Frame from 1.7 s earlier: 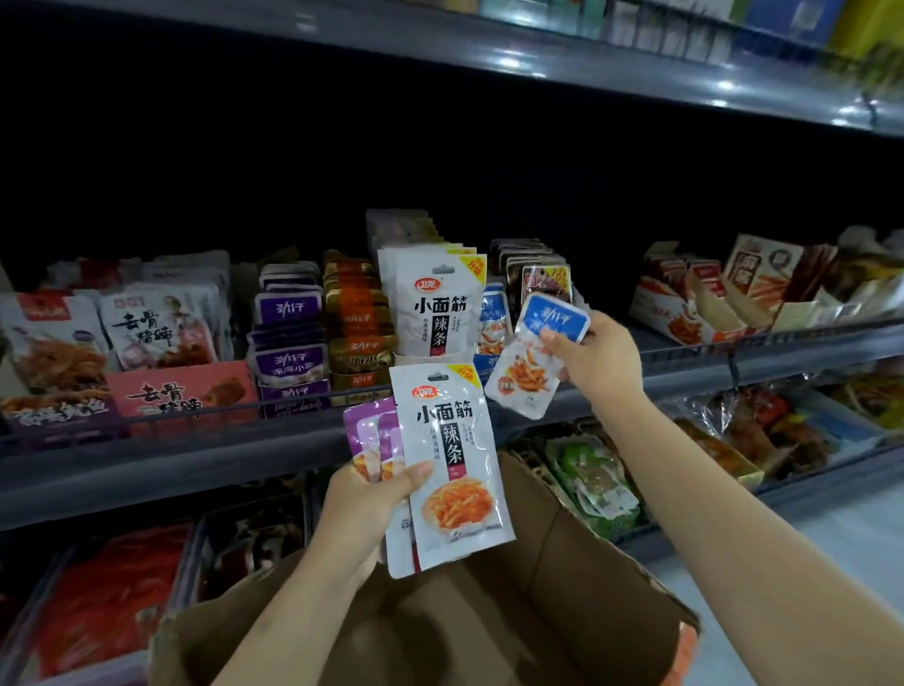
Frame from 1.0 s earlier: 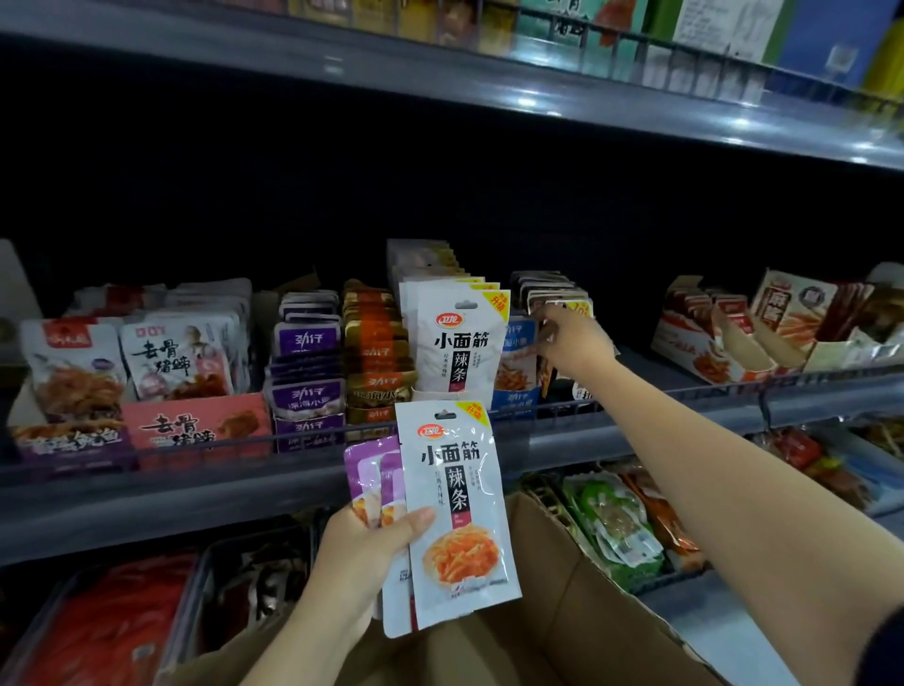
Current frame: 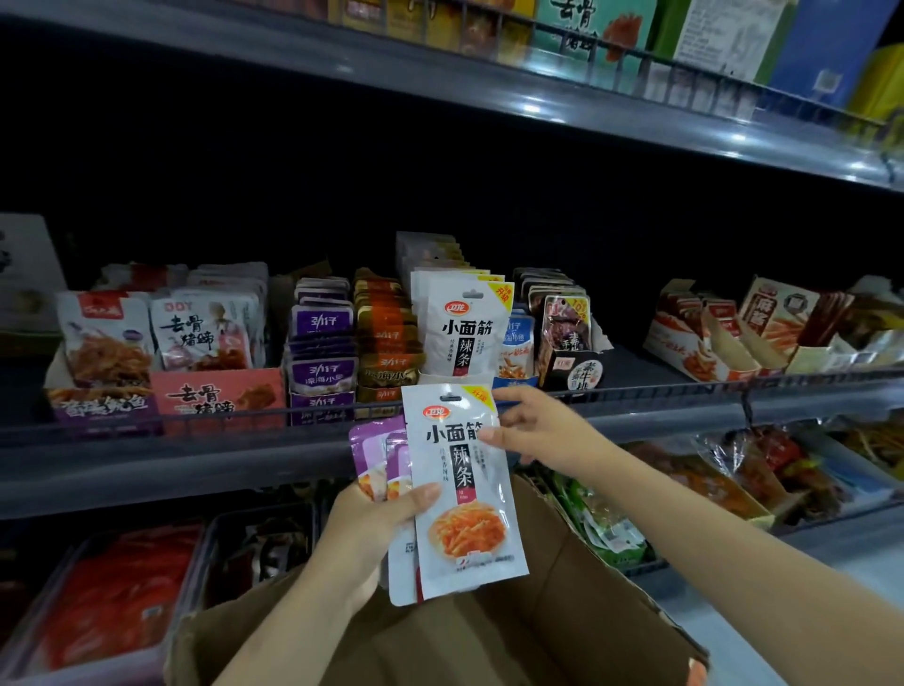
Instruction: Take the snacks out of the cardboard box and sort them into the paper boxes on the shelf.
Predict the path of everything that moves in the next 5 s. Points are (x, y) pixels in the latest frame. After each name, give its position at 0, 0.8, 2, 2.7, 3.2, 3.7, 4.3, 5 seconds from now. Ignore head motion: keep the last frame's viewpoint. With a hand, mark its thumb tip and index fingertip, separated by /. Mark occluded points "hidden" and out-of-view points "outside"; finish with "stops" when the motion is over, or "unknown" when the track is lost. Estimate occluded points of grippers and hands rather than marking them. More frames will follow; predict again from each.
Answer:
white spicy strip packet: (463, 487) (477, 316) (446, 306) (454, 298) (462, 309) (474, 315) (467, 324) (463, 333)
stack of purple and white squid snack packets: (381, 478) (377, 482) (377, 480) (457, 419) (481, 418) (481, 429) (491, 429) (469, 403)
left hand: (442, 493)/(438, 473) (394, 466)/(386, 455) (392, 467)/(385, 453) (445, 437)/(454, 400) (448, 428)/(477, 407) (458, 427)/(481, 399) (442, 436)/(474, 415) (454, 415)/(463, 373)
right hand: (474, 431)/(486, 395) (487, 302)/(498, 322) (453, 333)/(462, 323) (467, 336)/(479, 335) (475, 345)/(491, 350) (475, 353)/(478, 354) (465, 369)/(496, 371) (460, 357)/(471, 355)

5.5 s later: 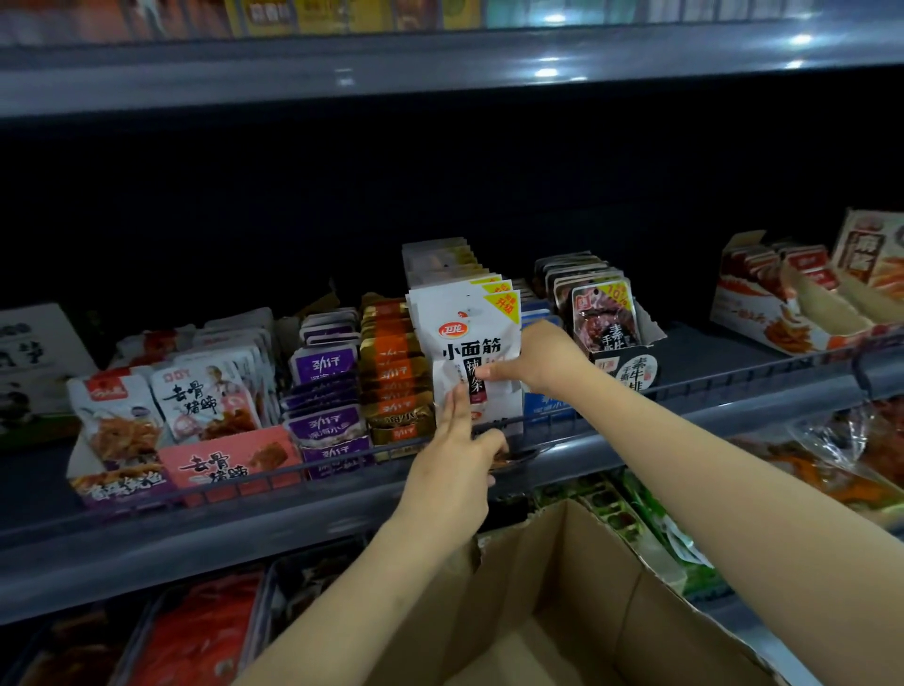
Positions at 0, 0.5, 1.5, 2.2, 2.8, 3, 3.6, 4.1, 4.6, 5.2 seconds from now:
stack of purple and white squid snack packets: (506, 460) (461, 491) (465, 614) (445, 609) (432, 583) (408, 586) (419, 564) (427, 568) (308, 512) (93, 402)
left hand: (488, 466)/(503, 441) (468, 492)/(461, 488) (407, 600)/(418, 585) (428, 600)/(434, 570) (396, 568)/(422, 558) (390, 570)/(401, 550) (400, 604)/(389, 553) (376, 572)/(384, 539) (250, 514)/(262, 500) (156, 511)/(112, 459)
right hand: (473, 369)/(511, 376) (517, 397)/(524, 364) (491, 587)/(483, 573) (448, 578)/(443, 542) (445, 618)/(426, 567) (406, 655)/(401, 573) (438, 591)/(452, 546) (436, 591)/(440, 537) (303, 527)/(323, 486) (101, 393)/(122, 366)

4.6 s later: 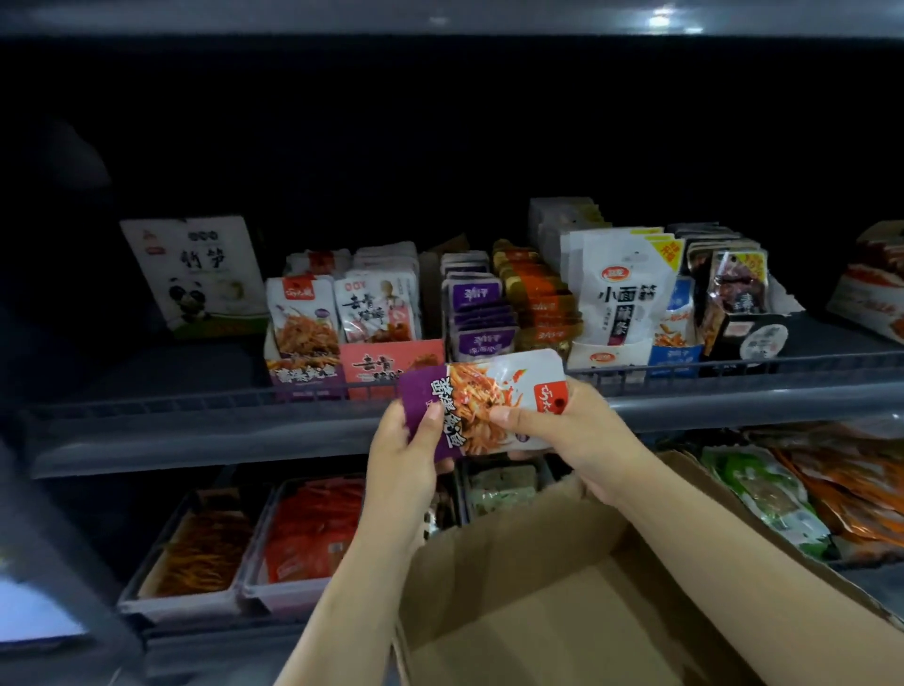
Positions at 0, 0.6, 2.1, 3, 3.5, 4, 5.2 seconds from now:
stack of purple and white squid snack packets: (484, 405) (289, 291) (294, 312) (307, 322) stops
left hand: (434, 400)/(442, 391) (339, 393)/(304, 346) (300, 320)/(277, 257) (309, 356)/(338, 281) (315, 342)/(333, 267) (324, 337)/(317, 254) (301, 323)/(327, 270)
right hand: (490, 412)/(495, 387) (318, 286)/(331, 267) (316, 309)/(325, 257) (332, 379)/(323, 358) (329, 378)/(320, 366) (327, 381)/(320, 365) (329, 383)/(319, 356)

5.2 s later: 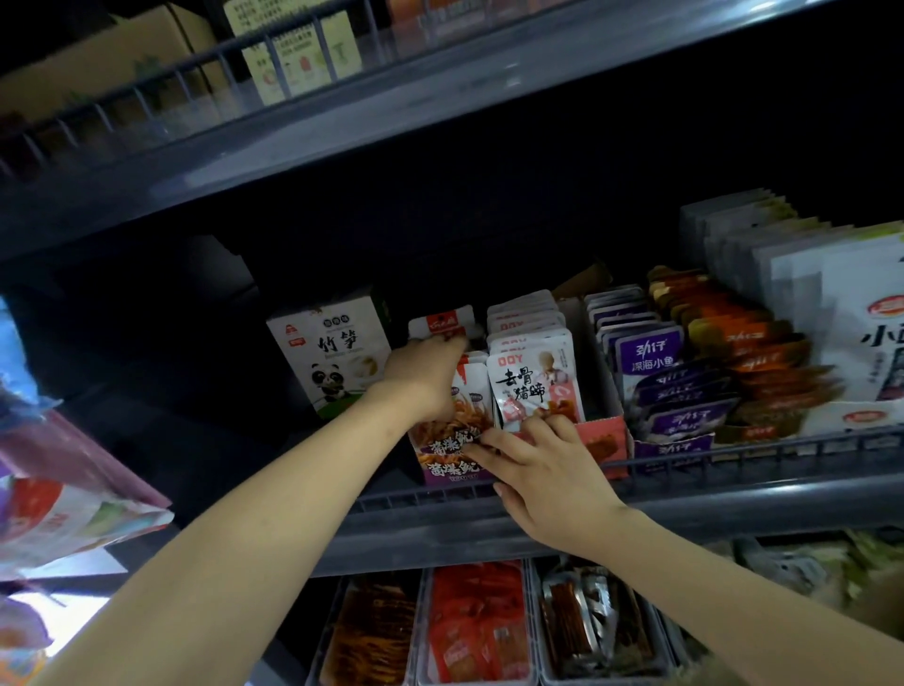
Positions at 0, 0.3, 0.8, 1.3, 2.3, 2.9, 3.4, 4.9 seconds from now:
left hand: (447, 405)/(463, 340) (460, 335)/(458, 322) (431, 340)/(426, 339) (463, 343)/(451, 333) (451, 307)/(465, 305) (470, 322)/(467, 305) (447, 313)/(455, 315) (421, 330)/(419, 337)

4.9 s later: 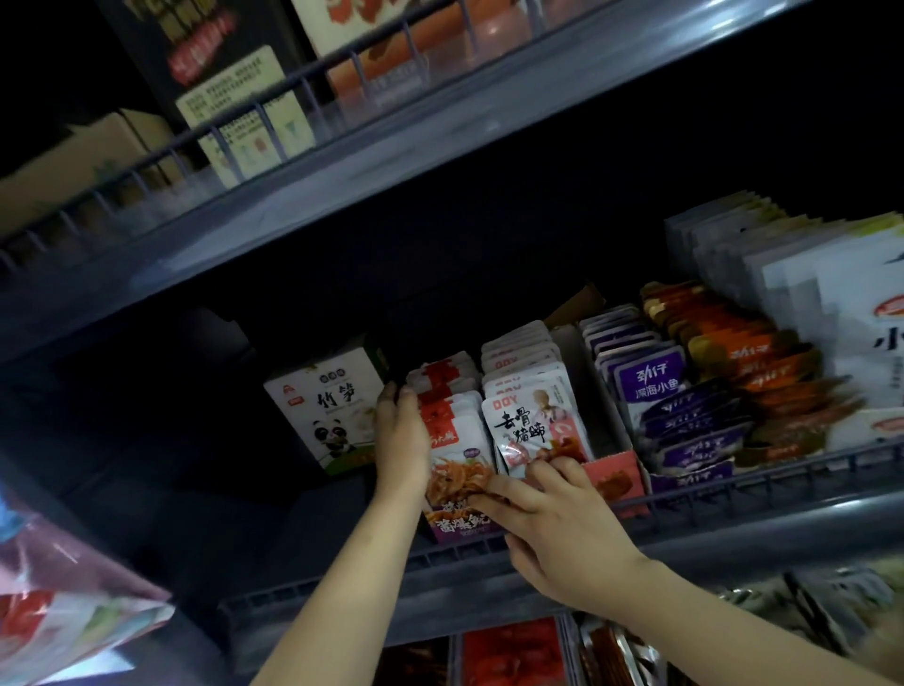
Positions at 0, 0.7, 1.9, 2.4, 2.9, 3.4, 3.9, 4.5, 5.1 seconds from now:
left hand: (414, 378)/(415, 384) (496, 403)/(489, 361) (558, 438)/(552, 329) (576, 393)/(520, 335) (557, 354)/(550, 355) (753, 472)/(686, 351) (689, 442)/(650, 331) (676, 427)/(652, 332) (678, 432)/(641, 315)
right hand: (506, 542)/(476, 505) (564, 524)/(534, 452) (584, 530)/(554, 465) (591, 540)/(555, 464) (609, 567)/(565, 463) (769, 599)/(718, 492) (737, 575)/(690, 474) (730, 559)/(694, 481) (730, 556)/(695, 478)

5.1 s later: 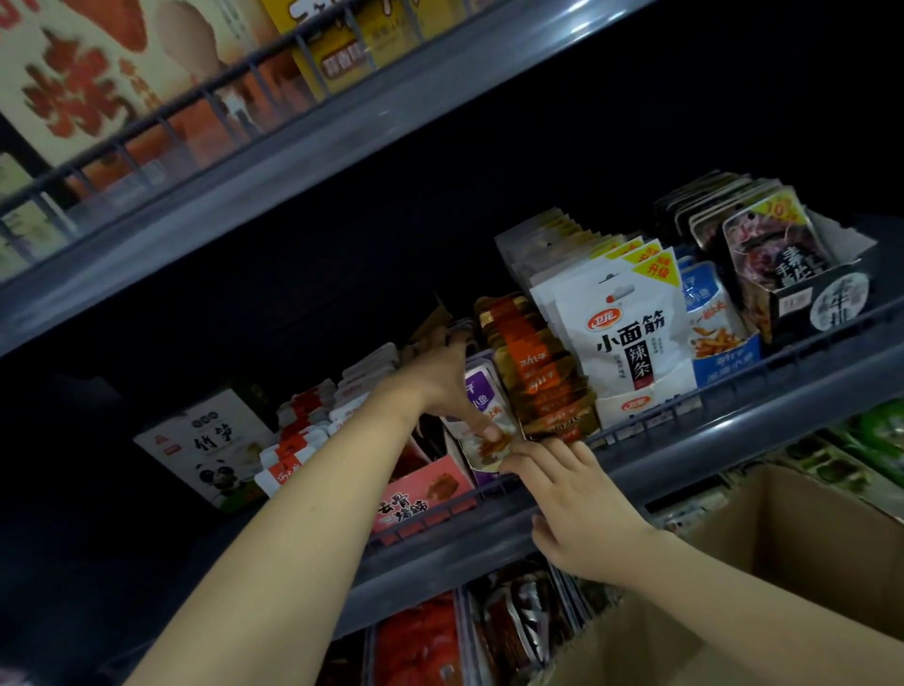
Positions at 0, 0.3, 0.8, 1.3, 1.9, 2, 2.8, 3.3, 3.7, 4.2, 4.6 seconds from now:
left hand: (493, 432)/(468, 330) (495, 432)/(462, 332) (496, 434)/(476, 342) (499, 430)/(473, 309) (482, 449)/(460, 335) (464, 428)/(453, 325) (507, 406)/(471, 320) (512, 437)/(479, 314) (552, 393)/(525, 315) (574, 405)/(532, 317) (559, 395)/(519, 316)
right hand: (532, 530)/(502, 470) (531, 533)/(502, 469) (530, 535)/(500, 470) (530, 537)/(502, 470) (530, 539)/(502, 472) (531, 540)/(502, 471) (530, 542)/(502, 469) (564, 543)/(519, 456) (610, 509)/(570, 429) (586, 494)/(563, 434) (581, 486)/(563, 435)

